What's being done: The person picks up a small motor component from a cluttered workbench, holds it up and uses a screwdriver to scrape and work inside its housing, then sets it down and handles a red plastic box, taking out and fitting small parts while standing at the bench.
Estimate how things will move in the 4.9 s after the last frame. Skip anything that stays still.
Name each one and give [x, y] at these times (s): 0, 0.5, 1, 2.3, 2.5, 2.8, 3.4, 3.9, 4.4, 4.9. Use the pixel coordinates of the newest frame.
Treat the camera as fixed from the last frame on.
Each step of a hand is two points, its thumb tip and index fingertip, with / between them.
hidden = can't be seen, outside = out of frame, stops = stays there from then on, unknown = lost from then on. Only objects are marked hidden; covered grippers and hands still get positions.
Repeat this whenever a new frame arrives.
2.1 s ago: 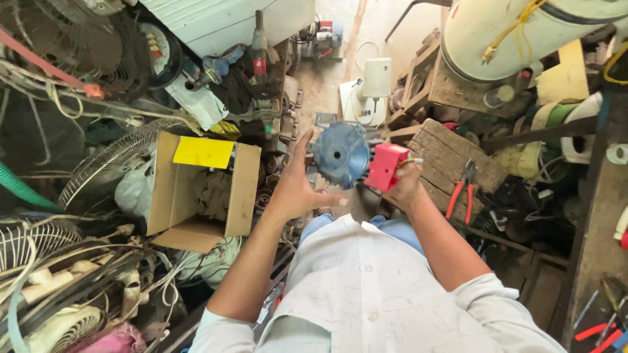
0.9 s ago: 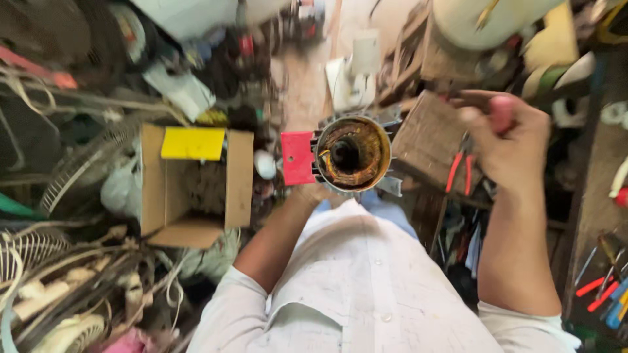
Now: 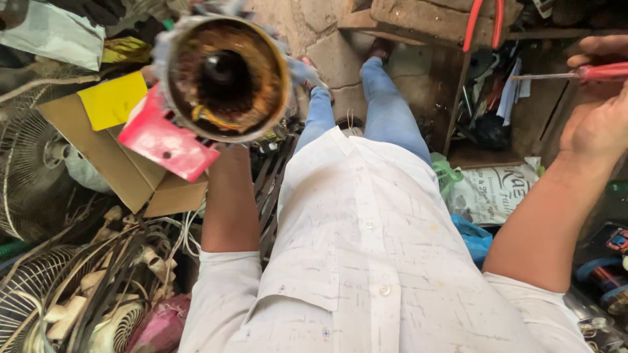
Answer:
finned motor housing with red terminal box: [211, 93] [211, 107] [242, 125] [238, 111] [239, 100] [230, 91] [276, 50] [443, 16] [467, 0] outside
long red-handled screwdriver: [589, 74] [562, 50] [485, 42] [341, 58] [364, 33] outside [362, 53] [479, 36] [493, 33] outside
left hand: [178, 84]/[207, 50] [170, 110]/[191, 75] [200, 134]/[224, 99] [226, 119]/[261, 89] [224, 109]/[253, 77] [182, 93]/[205, 56] [232, 32]/[264, 3] outside outside outside
right hand: outside/[597, 64] [599, 52]/[568, 52] [522, 42]/[494, 46] [362, 74]/[364, 66] [393, 54]/[393, 49] [427, 12]/[418, 15] [342, 65]/[342, 38] [474, 19]/[464, 18] [483, 12]/[479, 17] outside

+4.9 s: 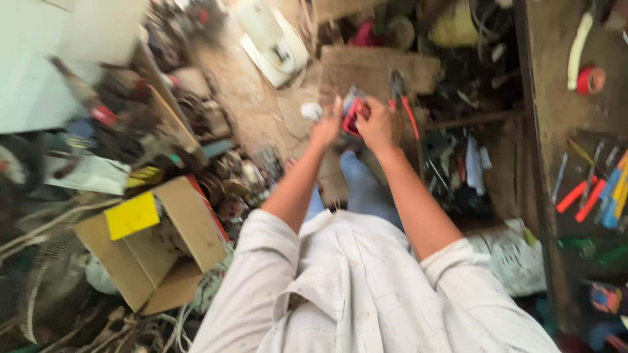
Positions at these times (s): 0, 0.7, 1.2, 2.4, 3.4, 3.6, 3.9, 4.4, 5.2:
long red-handled screwdriver: [365, 111] [401, 127] [404, 117] [410, 129] [409, 131] [411, 135] [409, 144] [396, 137] [399, 143]
left hand: [343, 111]/[346, 77] [369, 147]/[370, 120] [388, 119]/[391, 110] [382, 142]/[387, 125] [379, 145]/[378, 126] [373, 138]/[390, 124] [382, 138]/[381, 134] [368, 132]/[364, 130] [387, 142]/[392, 139]
right hand: [356, 105]/[359, 100] [387, 123]/[394, 117] [390, 116]/[395, 109] [389, 124]/[393, 135] [381, 127]/[389, 120] [385, 128]/[399, 107] [388, 131]/[399, 126] [377, 128]/[389, 131] [377, 136]/[388, 129]

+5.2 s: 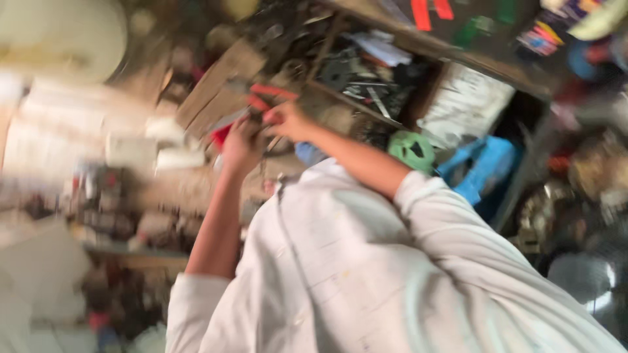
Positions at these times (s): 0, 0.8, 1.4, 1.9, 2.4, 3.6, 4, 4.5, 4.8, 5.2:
long red-handled screwdriver: [272, 119] [283, 111] [278, 111] [280, 110] [284, 102] [396, 100] outside outside [357, 45] [273, 93]
left hand: [265, 128]/[266, 121] [263, 126]/[259, 119] [261, 129]/[255, 122] [260, 130]/[254, 118] [261, 126]/[256, 120] [260, 138]/[255, 136] [254, 136]/[249, 133] [250, 142]/[248, 140] [251, 127]/[249, 124] [259, 114]/[257, 108]
right hand: [252, 134]/[253, 120] [264, 127]/[263, 121] [263, 127]/[269, 123] [265, 120]/[272, 120] [267, 120]/[263, 117] [380, 110]/[376, 105] outside outside [341, 55]/[343, 54] [257, 108]/[262, 107]

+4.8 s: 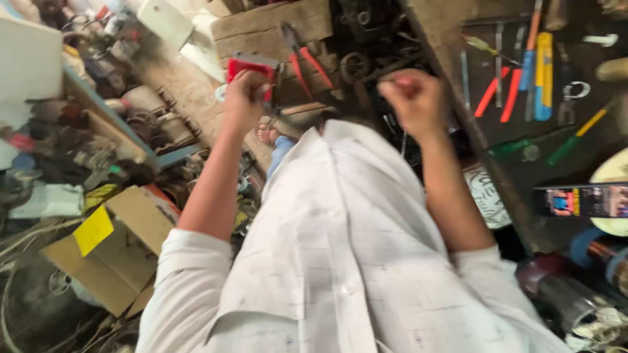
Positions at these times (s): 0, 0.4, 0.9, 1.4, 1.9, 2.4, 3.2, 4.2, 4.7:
long red-handled screwdriver: [405, 86] [300, 71] [264, 101] [265, 100] [271, 105] [247, 113] [297, 153] [258, 93] [351, 28]
left hand: [266, 84]/[266, 80] [279, 78]/[281, 71] [275, 82]/[278, 76] [273, 106]/[275, 106] [268, 128]/[269, 131] [250, 123]/[260, 118] [291, 121]/[288, 115] [270, 101]/[270, 89] [256, 95]/[253, 88]
right hand: [385, 84]/[388, 85] [283, 72]/[289, 75] [277, 93]/[282, 88] [277, 94]/[276, 107] [285, 103]/[283, 114] [254, 122]/[256, 117] [303, 123]/[307, 115] [278, 85]/[286, 83] [327, 41]/[350, 27]

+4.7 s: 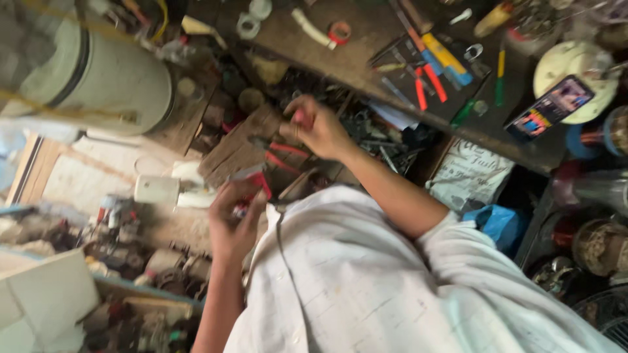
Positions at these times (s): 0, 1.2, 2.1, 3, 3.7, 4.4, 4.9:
long red-handled screwdriver: [301, 118] hidden [345, 63] stops
pliers with cream and red handles: [306, 24] [300, 21] [354, 4] [231, 226] [235, 232] [243, 237] [238, 244]
left hand: [263, 197]/[259, 193] [266, 190]/[264, 186] [196, 215]/[198, 207] [178, 242]/[154, 227] [205, 246]/[165, 228] [197, 261]/[193, 250] [201, 239]/[204, 235]
right hand: [286, 131]/[294, 113] [299, 36]/[307, 24] outside [255, 224]/[243, 210] [260, 225]/[247, 214] [269, 223]/[263, 217] [269, 227]/[254, 221]

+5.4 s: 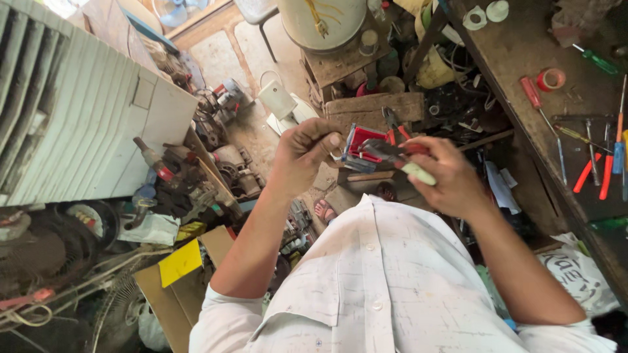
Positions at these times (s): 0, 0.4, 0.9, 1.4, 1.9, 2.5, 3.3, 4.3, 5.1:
pliers with cream and red handles: [402, 160] [415, 163] [415, 172] [417, 176] [416, 180] [480, 143] outside outside [589, 207]
left hand: [338, 139]/[345, 133] [354, 174]/[345, 117] [353, 182]/[351, 158] [344, 191]/[360, 168] [338, 194]/[344, 185] [331, 129]/[336, 122] [426, 157]/[435, 152] [380, 142]/[386, 134] [320, 165]/[315, 144]
right hand: [410, 178]/[404, 161] [445, 182]/[428, 161] [450, 178]/[420, 163] [453, 177]/[430, 170] [460, 183]/[438, 170] [494, 166]/[492, 144] outside outside [563, 211]/[577, 200]

